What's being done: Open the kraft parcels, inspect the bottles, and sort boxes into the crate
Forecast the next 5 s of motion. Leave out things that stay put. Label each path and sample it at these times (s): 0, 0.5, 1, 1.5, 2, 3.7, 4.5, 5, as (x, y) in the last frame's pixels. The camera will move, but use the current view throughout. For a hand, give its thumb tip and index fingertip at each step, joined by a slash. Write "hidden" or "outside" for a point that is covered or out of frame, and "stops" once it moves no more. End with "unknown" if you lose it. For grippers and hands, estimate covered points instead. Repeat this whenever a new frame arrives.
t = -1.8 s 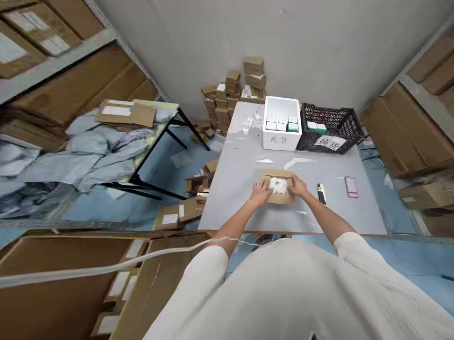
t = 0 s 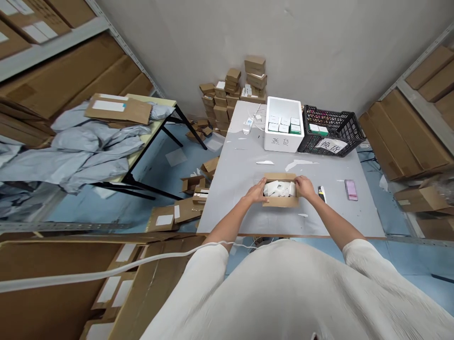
green and white product box: hidden (270, 190) (271, 191) (270, 192) (269, 192) hidden (284, 169) (302, 156)
right hand: (297, 185)/(294, 182) (275, 192)/(274, 193) (277, 193)/(275, 192) (275, 193)/(273, 188) (274, 196)/(273, 189) unknown

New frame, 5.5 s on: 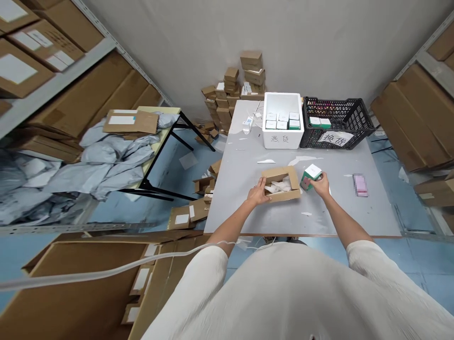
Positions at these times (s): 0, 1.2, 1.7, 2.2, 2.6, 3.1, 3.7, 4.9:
small kraft cardboard parcel: (280, 185) (277, 177) (261, 163) (256, 162) (259, 159) stops
green and white product box: (311, 177) (314, 181) (314, 181) (314, 181) (308, 180) (301, 181) (290, 186) (290, 184)
left hand: (272, 199)/(266, 176) (268, 193)/(269, 192) (255, 183)/(256, 170) (267, 183)/(270, 171) (293, 187)/(298, 174) unknown
right hand: (311, 177)/(318, 172) (297, 188)/(293, 188) (279, 173)/(276, 172) (288, 173)/(285, 167) (307, 181)/(309, 170) (300, 186)/(303, 178) (295, 190)/(290, 178) (295, 181)/(291, 175)

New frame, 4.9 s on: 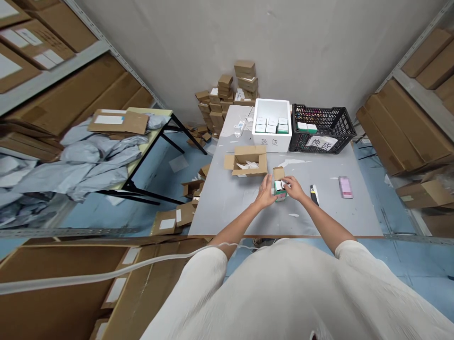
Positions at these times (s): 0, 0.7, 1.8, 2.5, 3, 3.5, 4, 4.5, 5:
pale green bottle with silver cap: hidden (283, 187) (283, 187) (284, 183) (285, 172) (282, 168) stops
right hand: (285, 184)/(281, 179) (289, 186)/(286, 180) (284, 192)/(284, 187) (287, 183)/(288, 176) (291, 163)/(296, 157) (285, 169)/(282, 164) (283, 172)/(286, 169) stops

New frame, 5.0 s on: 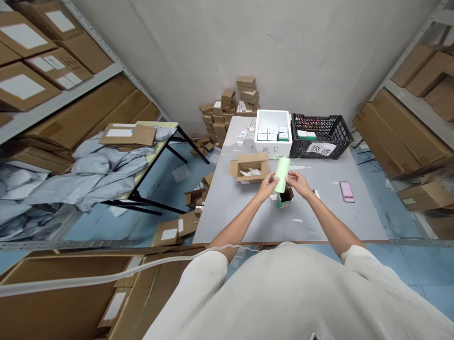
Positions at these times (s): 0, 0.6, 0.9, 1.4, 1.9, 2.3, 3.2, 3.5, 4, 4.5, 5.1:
pale green bottle with silver cap: (282, 175) (280, 176) (281, 177) (280, 176) (282, 180) (289, 179) (288, 188) (289, 192) (286, 195) (284, 197) hidden
left hand: (281, 177)/(278, 173) (279, 176)/(280, 177) (278, 174)/(281, 180) (285, 189)/(280, 176) (284, 191)/(282, 176) (286, 194)/(283, 177) (279, 196)/(280, 189) (280, 198)/(281, 191) (279, 200)/(280, 192) (279, 195)/(277, 190) (279, 198)/(280, 194)
right hand: (285, 178)/(288, 175) (285, 177)/(286, 173) (285, 176)/(285, 172) (282, 181)/(286, 165) (279, 186)/(280, 167) (287, 180)/(291, 165) (286, 193)/(287, 179) (286, 197)/(286, 183) (284, 202)/(285, 191) (294, 190)/(294, 188) (294, 198)/(288, 192)

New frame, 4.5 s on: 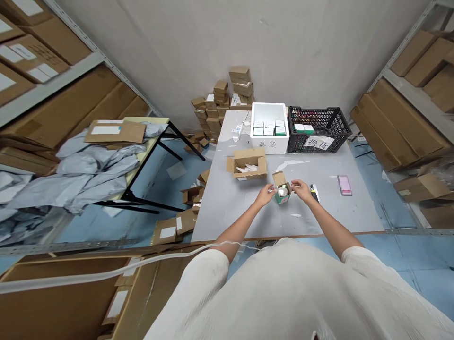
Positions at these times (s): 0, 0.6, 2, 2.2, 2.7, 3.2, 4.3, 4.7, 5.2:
green and white product box: (282, 193) (283, 194) (282, 194) (282, 194) (285, 192) (306, 168) (315, 129) (310, 134) (308, 126)
left hand: (277, 190)/(274, 185) (277, 193)/(278, 189) (277, 198)/(282, 190) (274, 199)/(279, 192) (280, 200)/(286, 194) (290, 191)/(294, 181) (292, 183)/(295, 177) stops
right hand: (292, 185)/(292, 183) (292, 193)/(285, 187) (289, 198)/(285, 193) (289, 198)/(286, 193) (292, 199)/(293, 192) (306, 176)/(310, 171) (311, 137)/(314, 131) (307, 142)/(307, 140) (309, 143)/(308, 142)

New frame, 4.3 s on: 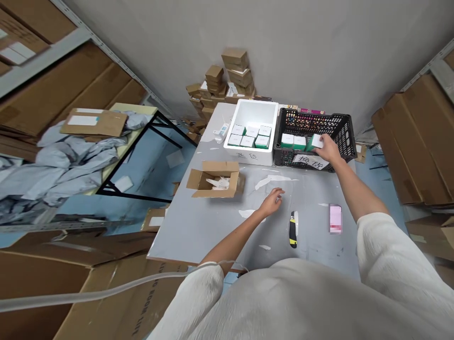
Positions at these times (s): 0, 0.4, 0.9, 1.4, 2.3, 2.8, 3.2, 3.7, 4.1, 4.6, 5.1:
small kraft cardboard parcel: (216, 180) (216, 180) (216, 180) (216, 180) (216, 180) (216, 180) (230, 178) (215, 182) (183, 186) (194, 180) (194, 180)
green and white product box: (316, 143) (310, 146) (306, 138) (306, 138) (306, 138) (306, 138) (306, 138) (306, 138) hidden hidden hidden
left hand: (280, 199)/(285, 193) (279, 199)/(284, 194) (279, 199)/(285, 193) (277, 198)/(282, 188) (243, 206)/(248, 195) (225, 194)/(217, 181) (231, 192)/(230, 184) (209, 193)/(209, 190) (174, 203)/(172, 198) (172, 216)/(167, 205) (166, 229)/(161, 220)
right hand: (313, 147)/(318, 140) (308, 151)/(310, 148) (310, 154)/(309, 151) (302, 167)/(300, 165) (271, 193)/(269, 190) (262, 193)/(264, 182) (255, 191)/(260, 178) (235, 191)/(242, 184) (200, 194)/(208, 182) (195, 200)/(199, 187) (190, 214)/(190, 209)

